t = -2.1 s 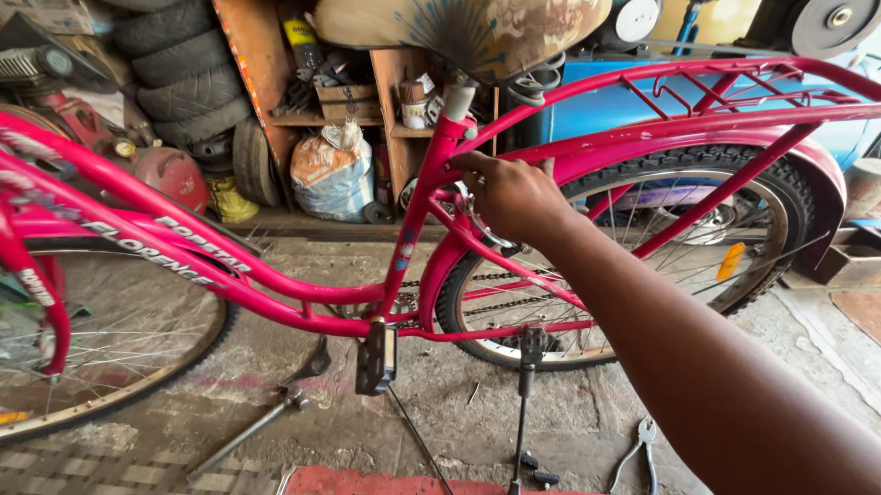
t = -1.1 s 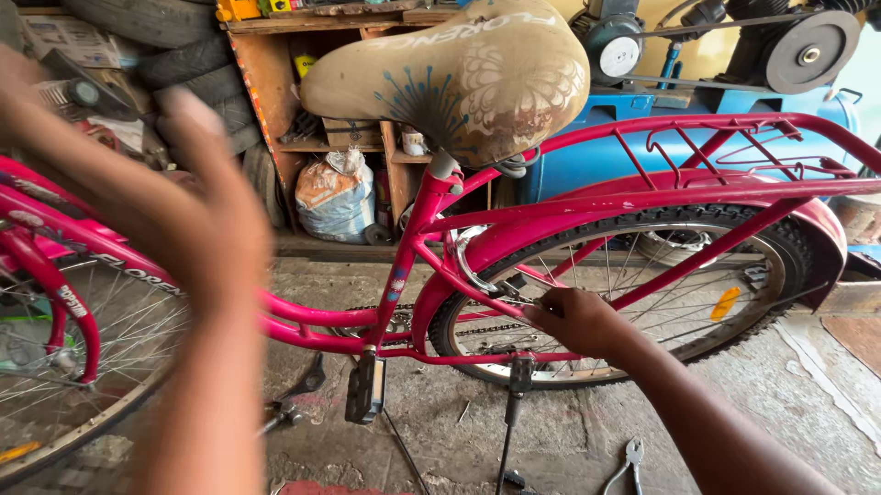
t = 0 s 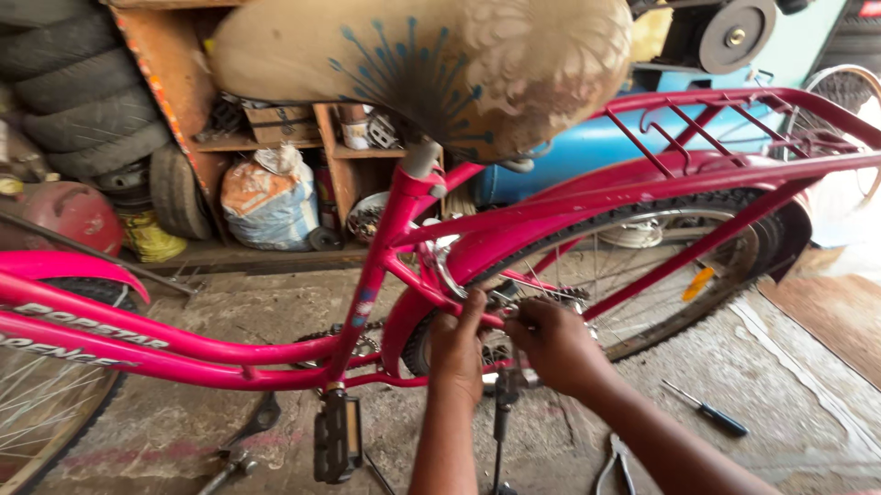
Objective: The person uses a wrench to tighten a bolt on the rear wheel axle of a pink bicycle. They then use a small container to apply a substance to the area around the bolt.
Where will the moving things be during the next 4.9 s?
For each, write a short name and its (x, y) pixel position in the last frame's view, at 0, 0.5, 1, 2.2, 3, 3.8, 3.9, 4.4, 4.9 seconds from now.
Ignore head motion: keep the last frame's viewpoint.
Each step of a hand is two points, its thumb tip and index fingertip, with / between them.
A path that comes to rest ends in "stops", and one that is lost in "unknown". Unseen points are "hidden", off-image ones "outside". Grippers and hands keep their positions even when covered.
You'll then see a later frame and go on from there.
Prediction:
small silver open-ended wrench: (515, 315) (530, 259) (479, 283) (471, 292) (449, 278) (512, 264) (500, 266) (489, 272) (457, 292)
left hand: (479, 293)/(487, 289) (512, 301)/(501, 295) (498, 310)/(498, 302) (496, 309)/(493, 299) (480, 290)/(495, 290) (516, 298)/(508, 310) (516, 299)/(506, 300) (512, 299)/(514, 299) (486, 296)/(494, 294)
right hand: (512, 322)/(518, 325) (557, 271)/(561, 272) (502, 292)/(497, 294) (480, 278)/(466, 290) (463, 276)/(445, 289) (517, 264)/(508, 280) (513, 265)/(500, 273) (503, 285)/(490, 287) (468, 273)/(446, 278)

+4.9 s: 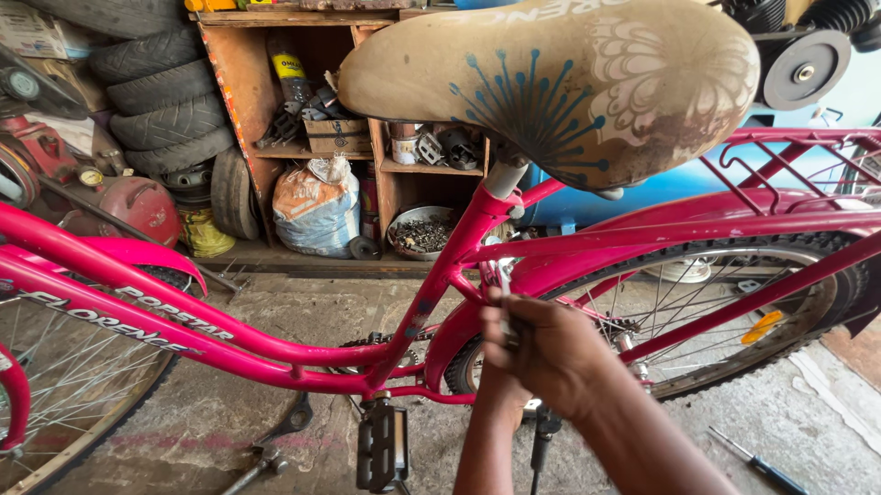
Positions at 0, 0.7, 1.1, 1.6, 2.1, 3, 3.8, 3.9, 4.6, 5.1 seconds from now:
small silver open-ended wrench: (501, 313) (598, 322) (565, 342) (576, 331) (580, 329) (588, 339) (561, 338) (579, 333) (577, 342) (563, 340)
left hand: (527, 320)/(534, 318) (512, 332)/(523, 319) (521, 315)/(533, 310) (525, 313)/(537, 308) (506, 310)/(533, 302) (496, 316)/(522, 310) (506, 307)/(527, 303) (505, 306)/(524, 301) (504, 305)/(530, 306) (510, 302)/(542, 313)
right hand: (513, 295)/(491, 298) (590, 359)/(585, 352) (565, 353)/(561, 341) (570, 349)/(573, 341) (572, 346)/(575, 337) (576, 341)/(572, 363) (554, 340)/(564, 358) (565, 341)/(579, 346) (582, 349)/(563, 349) (556, 348)/(554, 357)

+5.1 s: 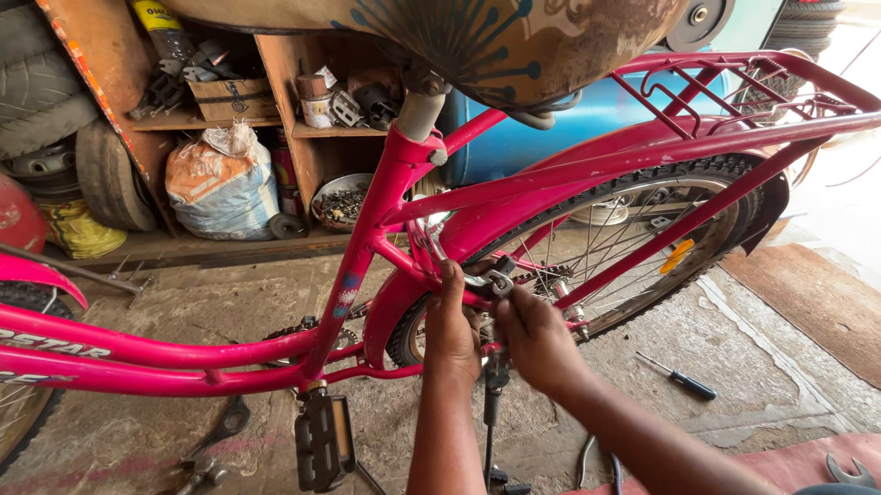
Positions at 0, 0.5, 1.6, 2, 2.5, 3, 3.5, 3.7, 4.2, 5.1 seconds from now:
small silver open-ended wrench: (505, 293) (528, 246) (549, 287) (547, 285) (515, 368) (509, 290) (511, 287) (536, 277) (540, 281) (489, 318)
left hand: (449, 263)/(481, 269) (448, 266)/(464, 254) (445, 262)/(481, 264) (447, 263)/(478, 267) (447, 263)/(479, 266) (453, 263)/(481, 268) (454, 261)/(484, 263) (453, 263)/(482, 260) (453, 263)/(480, 260) (451, 262)/(475, 277)
right hand: (499, 301)/(497, 311) (525, 269)/(520, 262) (507, 275)/(492, 298) (506, 277)/(511, 295) (528, 299)/(501, 322) (516, 304)/(504, 305) (512, 286)/(495, 294) (507, 279)/(493, 290) (513, 283)/(516, 294) (493, 308)/(477, 310)

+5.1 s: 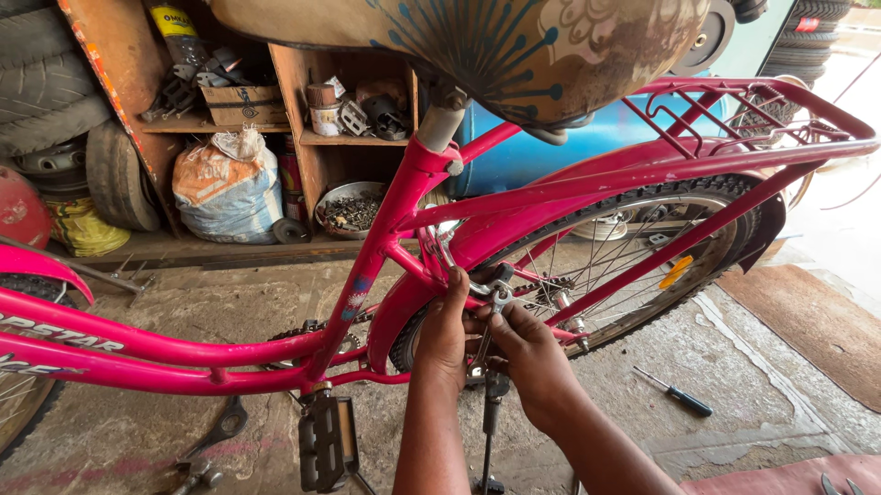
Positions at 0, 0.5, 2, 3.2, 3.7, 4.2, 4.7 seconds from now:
small silver open-ended wrench: (490, 327) (524, 292) (491, 262) (521, 314) (495, 269) (480, 327) (538, 285)
left hand: (455, 270)/(477, 286) (458, 272)/(481, 271) (445, 279)/(469, 268) (447, 275)/(460, 261) (439, 274)/(461, 263) (431, 275)/(451, 270) (436, 279)/(454, 265)
right hand: (495, 318)/(478, 319) (522, 298)/(524, 293) (508, 257)/(510, 251) (534, 328)/(527, 329) (501, 286)/(497, 271) (468, 377)/(457, 373) (570, 283)/(569, 277)

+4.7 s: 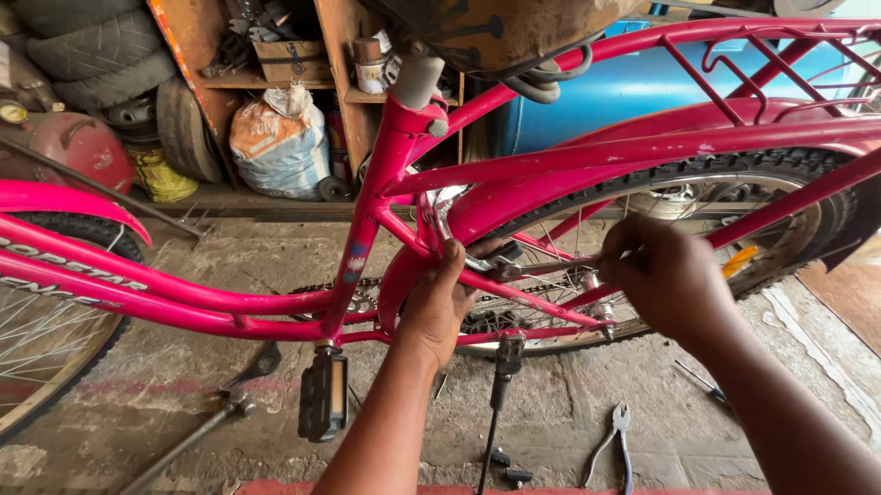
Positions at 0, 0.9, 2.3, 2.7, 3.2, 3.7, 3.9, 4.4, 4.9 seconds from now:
small silver open-ended wrench: (567, 264) (547, 307) (499, 335) (493, 334) (496, 343) (483, 351) (474, 339) (479, 342) (487, 331)
left hand: (453, 249)/(479, 236) (452, 247)/(484, 243) (447, 246)/(493, 250) (449, 254)/(489, 254) (480, 286)/(481, 261) (471, 285)/(470, 261) (464, 287)/(463, 262) (473, 274)/(473, 258) (485, 275)/(484, 259)
right hand: (603, 265)/(602, 259) (523, 297)/(517, 297) (514, 277)/(499, 276) (512, 277)/(498, 275) (513, 286)/(494, 291) (489, 287)/(477, 293) (484, 285)/(474, 296) (494, 279)/(488, 290) (511, 274)/(496, 277)

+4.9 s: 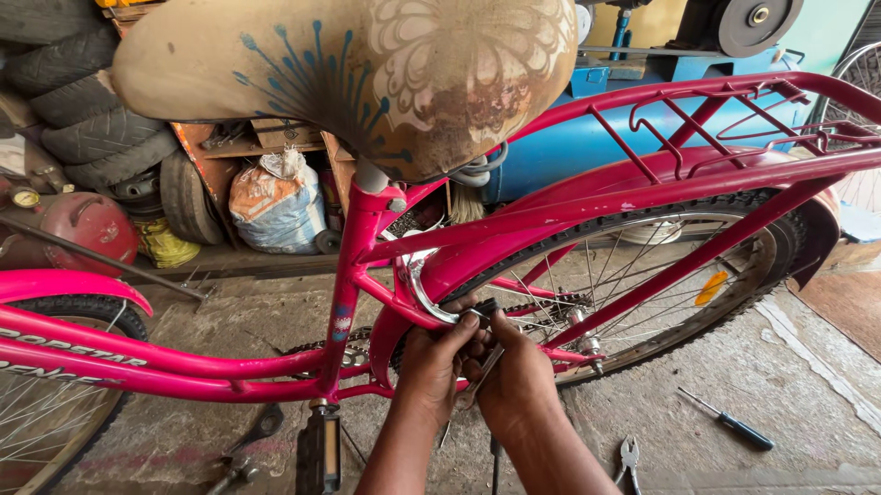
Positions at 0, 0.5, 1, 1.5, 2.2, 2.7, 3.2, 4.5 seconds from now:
small silver open-ended wrench: (482, 374) (495, 358) (546, 400) (558, 354) (561, 337) (577, 348) (588, 347) (574, 306)
black bicycle brake pad: (483, 309) (484, 309) (485, 339) (460, 334) (520, 325) (515, 324) (496, 310) (513, 305)
left hand: (474, 319)/(472, 302) (471, 333)/(476, 326) (490, 346)/(499, 349) (461, 328)/(474, 319) (511, 319)/(525, 305) (507, 320)/(518, 305) (488, 309)/(497, 293) (513, 314)/(513, 298)
right hand: (500, 316)/(486, 320) (513, 290)/(494, 301) (504, 316)/(492, 344) (533, 311)/(524, 298) (534, 302)/(533, 288) (553, 290)/(546, 280) (581, 285)/(566, 297) (536, 299)/(537, 303)

